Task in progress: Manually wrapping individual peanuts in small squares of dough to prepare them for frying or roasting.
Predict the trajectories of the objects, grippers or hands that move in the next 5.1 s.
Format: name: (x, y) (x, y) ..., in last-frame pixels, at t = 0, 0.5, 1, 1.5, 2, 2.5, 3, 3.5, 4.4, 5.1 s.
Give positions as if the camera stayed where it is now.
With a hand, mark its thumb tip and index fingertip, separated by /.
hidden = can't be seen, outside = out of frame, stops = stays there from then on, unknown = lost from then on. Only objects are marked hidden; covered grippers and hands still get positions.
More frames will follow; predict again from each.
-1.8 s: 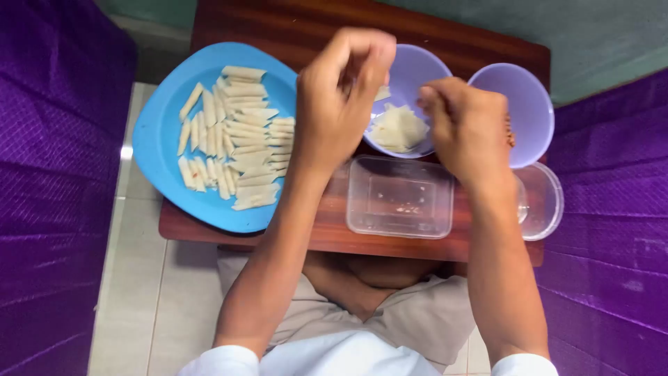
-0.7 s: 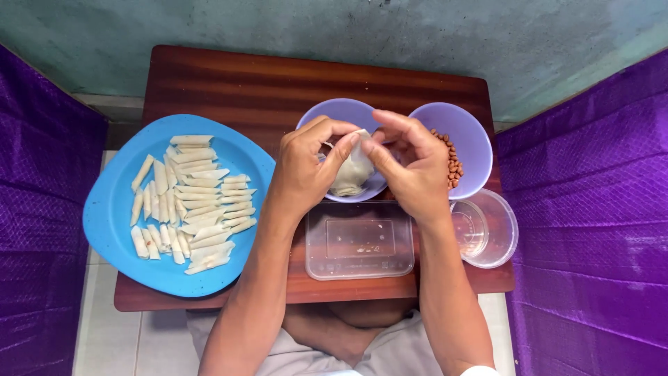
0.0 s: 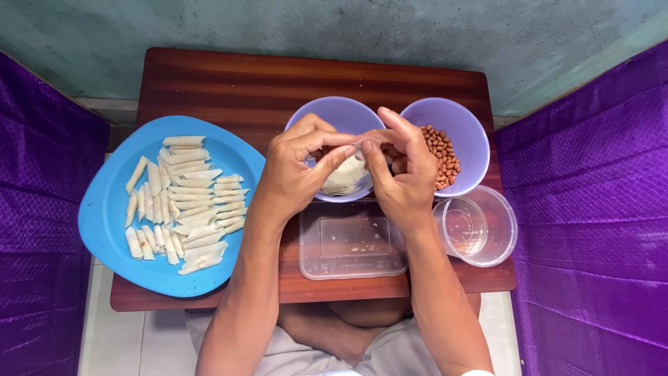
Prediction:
small pale dough square: (356, 149) (362, 145) (375, 247) (374, 282) (376, 254) (366, 238) (378, 244) (378, 244) (374, 248) (367, 256)
left hand: (351, 149)/(358, 138) (344, 142)/(350, 139) (362, 242)/(362, 222) (374, 275)/(373, 266) (350, 256)/(350, 251) (362, 248)/(362, 239) (416, 213)/(419, 206) (406, 206)/(413, 198) (361, 257)/(365, 259) (354, 253)/(356, 240)
right hand: (368, 145)/(384, 109) (377, 148)/(395, 117) (393, 239)/(426, 204) (386, 268)/(414, 228) (381, 239)/(374, 220) (371, 252)/(375, 229) (427, 170)/(419, 159) (436, 157)/(426, 146) (390, 246)/(380, 242) (377, 250)/(371, 241)

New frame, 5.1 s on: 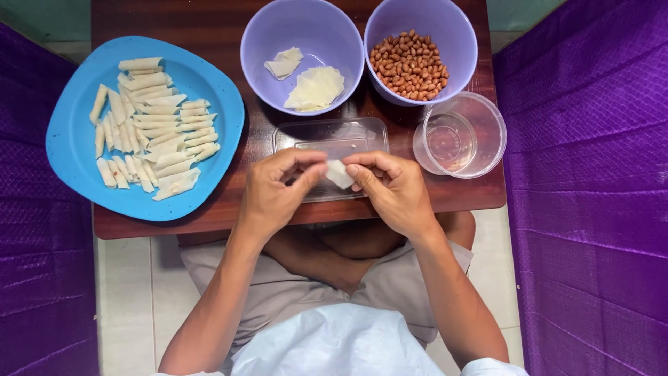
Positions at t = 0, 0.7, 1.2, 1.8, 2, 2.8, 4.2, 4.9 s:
small pale dough square: (339, 174) (343, 155) (340, 155) (338, 153) (340, 155) (344, 158) stops
left hand: (324, 170)/(326, 157) (338, 172)/(338, 164) (335, 169)/(335, 172) (331, 166)/(333, 167) (332, 166)/(333, 166) (337, 168)/(335, 171) (337, 167)/(334, 168) (339, 165)/(335, 165)
right hand: (352, 170)/(346, 162) (361, 162)/(357, 158) (345, 165)/(338, 165) (338, 172)/(335, 165) (341, 168)/(338, 167) (342, 169)/(342, 170) (346, 164)/(349, 169) (348, 160)/(347, 164)

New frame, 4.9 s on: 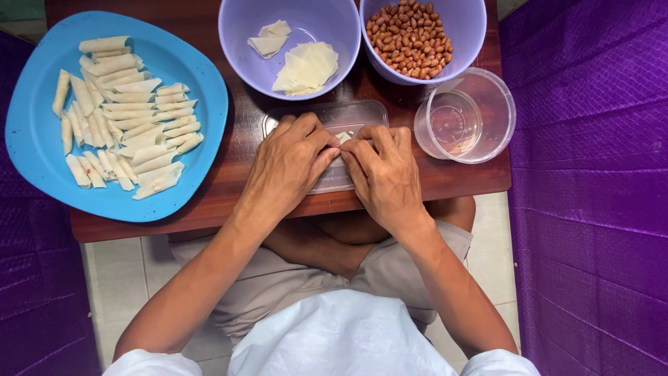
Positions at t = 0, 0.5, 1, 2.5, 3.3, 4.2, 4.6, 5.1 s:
small pale dough square: (342, 139) (339, 137) (336, 137) (339, 137) (344, 167) (415, 158) (416, 156) (417, 164)
left hand: (335, 151)/(330, 151) (336, 146)/(332, 145) (332, 145)/(330, 143) (317, 133)/(326, 127) (350, 180)/(347, 168) (419, 169)/(409, 160) (421, 169)/(410, 158) (424, 176)/(414, 164)
right hand: (345, 146)/(343, 150) (341, 140)/(344, 143) (341, 140)/(341, 142) (347, 134)/(346, 137) (359, 169)/(353, 160) (477, 125)/(453, 150) (511, 171)/(436, 165) (499, 195)/(432, 160)

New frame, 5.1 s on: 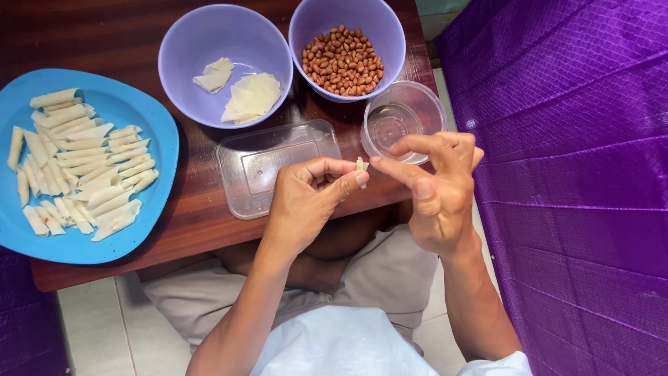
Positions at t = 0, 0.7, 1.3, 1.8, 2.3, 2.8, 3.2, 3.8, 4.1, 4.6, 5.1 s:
small pale dough square: (361, 167) (355, 173) (358, 170) (364, 177) (363, 181) (353, 179) (337, 182) (288, 196) (202, 238) hidden hidden
left hand: (368, 177)/(360, 168) (361, 180)/(356, 173) (364, 177)/(358, 168) (362, 189)/(363, 177) (361, 192)/(362, 180) (357, 188)/(353, 177) (344, 191)/(339, 181) (306, 204)/(298, 191) (208, 252)/(194, 246) (26, 237)/(17, 238) (11, 234)/(13, 238)
right hand: (421, 180)/(367, 160) (408, 132)/(395, 145) (462, 173)/(385, 160) (415, 204)/(375, 173) (410, 203)/(376, 171) (374, 191)/(387, 149) (358, 197)/(375, 160) (310, 208)/(325, 156) (216, 244)/(203, 165) (92, 194)/(21, 169) (110, 193)/(18, 158)

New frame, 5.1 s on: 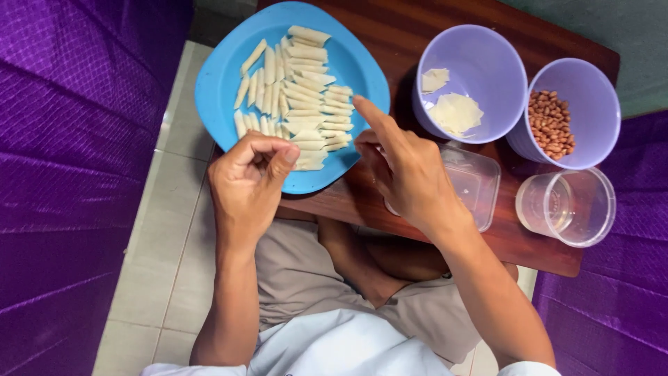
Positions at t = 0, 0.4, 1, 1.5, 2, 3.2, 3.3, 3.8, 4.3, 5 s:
small pale dough square: (433, 81) (433, 81) (445, 143) (455, 196) (444, 203) (449, 217) (450, 217) (450, 216) (446, 229) (440, 217)
left hand: (299, 152)/(292, 155) (463, 153)/(474, 136) (459, 99)/(457, 106) (495, 205)/(497, 188) (467, 209)/(472, 209) (481, 220)/(493, 202) (481, 221)/(493, 204) (479, 211)/(501, 194) (495, 223)/(501, 195) (487, 216)/(496, 197)
right hand: (368, 154)/(360, 100) (493, 165)/(503, 138) (515, 172)/(522, 155) (495, 211)/(526, 188) (481, 221)/(506, 202) (493, 225)/(511, 202) (496, 226)/(514, 202) (492, 223)/(508, 200) (489, 212)/(511, 192) (486, 223)/(511, 195)

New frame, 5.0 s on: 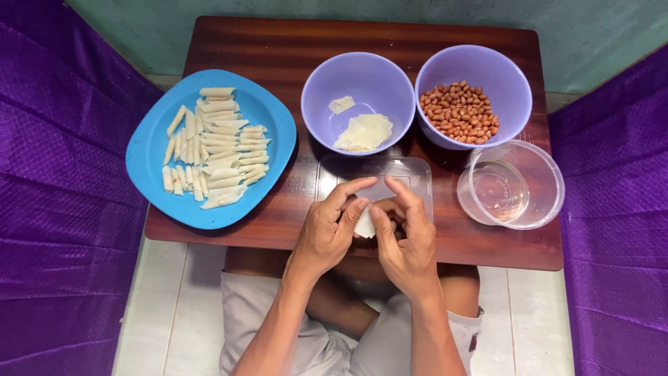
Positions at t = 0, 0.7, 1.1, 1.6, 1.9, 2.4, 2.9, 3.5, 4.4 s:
small pale dough square: (365, 221) (369, 210) (374, 204) (371, 204) (369, 205) (374, 210) (376, 203) (373, 203) (389, 215)
left hand: (365, 201)/(375, 181) (359, 198)/(367, 173) (363, 191)/(364, 215) (356, 185)/(359, 211) (355, 185)/(360, 205) (367, 202)/(367, 213) (350, 194)/(355, 210) (354, 206)/(366, 197) (386, 224)/(392, 198)
right hand: (376, 211)/(387, 176) (387, 210)/(395, 179) (391, 205)/(405, 175) (381, 208)/(401, 176) (390, 205)/(402, 177) (388, 201)/(402, 165) (385, 199)/(389, 163) (369, 218)/(377, 187) (397, 216)/(411, 187)

